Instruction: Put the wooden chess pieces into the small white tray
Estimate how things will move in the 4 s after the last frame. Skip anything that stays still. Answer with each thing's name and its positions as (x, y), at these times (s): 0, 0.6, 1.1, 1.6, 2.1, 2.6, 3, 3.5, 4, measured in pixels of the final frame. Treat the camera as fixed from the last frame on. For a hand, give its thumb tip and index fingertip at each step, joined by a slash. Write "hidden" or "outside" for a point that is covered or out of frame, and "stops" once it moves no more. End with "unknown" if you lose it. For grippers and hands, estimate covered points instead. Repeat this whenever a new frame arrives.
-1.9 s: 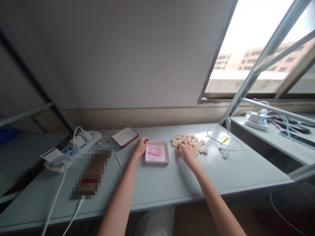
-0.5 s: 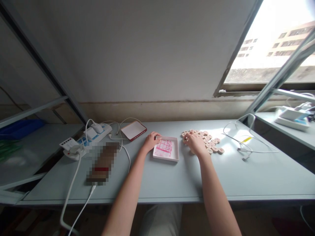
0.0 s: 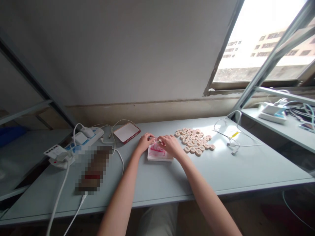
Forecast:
round wooden chess piece: hidden hidden hidden (166, 134) (166, 134) (166, 134) (166, 134) (166, 134) (173, 132)
left hand: (154, 139)/(155, 139) (158, 141)/(156, 139) (156, 140)/(155, 140) (159, 142)/(157, 139) (160, 149)/(159, 138) (160, 153)/(160, 136) (158, 143)/(158, 139) (158, 140)/(157, 139) (157, 141)/(156, 139)
right hand: (160, 143)/(159, 141) (175, 134)/(173, 133) (179, 135)/(178, 136) (174, 139)/(170, 135) (165, 145)/(162, 134) (167, 147)/(163, 134) (167, 147)/(163, 135) (173, 135)/(164, 130) (172, 134)/(170, 130)

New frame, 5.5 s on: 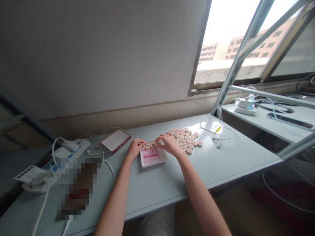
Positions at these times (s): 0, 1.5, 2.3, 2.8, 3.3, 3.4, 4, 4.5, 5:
round wooden chess piece: hidden hidden hidden hidden hidden hidden hidden (172, 132) (156, 140)
right hand: (158, 144)/(156, 142) (167, 135)/(167, 136) (160, 138)/(161, 138) (175, 141)/(176, 140) (150, 152)/(148, 151) (150, 151)/(148, 150) (152, 149)/(153, 151) (172, 137)/(169, 134) (154, 141)/(152, 138)

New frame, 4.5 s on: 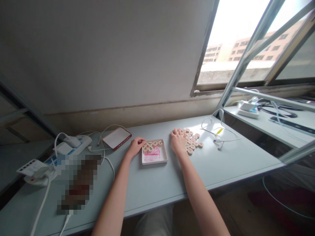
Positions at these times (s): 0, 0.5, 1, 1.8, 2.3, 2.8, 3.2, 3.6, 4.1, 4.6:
round wooden chess piece: (174, 132) (158, 140) (156, 144) (154, 146) stops
right hand: (174, 137)/(171, 134) (156, 141)/(154, 138) (154, 145)/(156, 144) (155, 144)/(154, 138) (173, 134)/(173, 130) (172, 138)/(171, 134) (169, 136)/(172, 130) (169, 136)/(167, 131) (161, 137)/(162, 136) (160, 144)/(160, 141)

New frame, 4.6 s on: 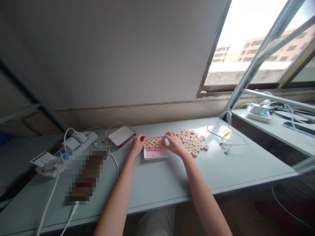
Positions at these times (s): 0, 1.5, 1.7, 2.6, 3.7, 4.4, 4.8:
round wooden chess piece: hidden hidden (177, 137) (164, 142) stops
right hand: (164, 144)/(164, 141) (165, 138)/(167, 137) (179, 135)/(180, 133) (165, 144)/(165, 141) (162, 141)/(164, 141) stops

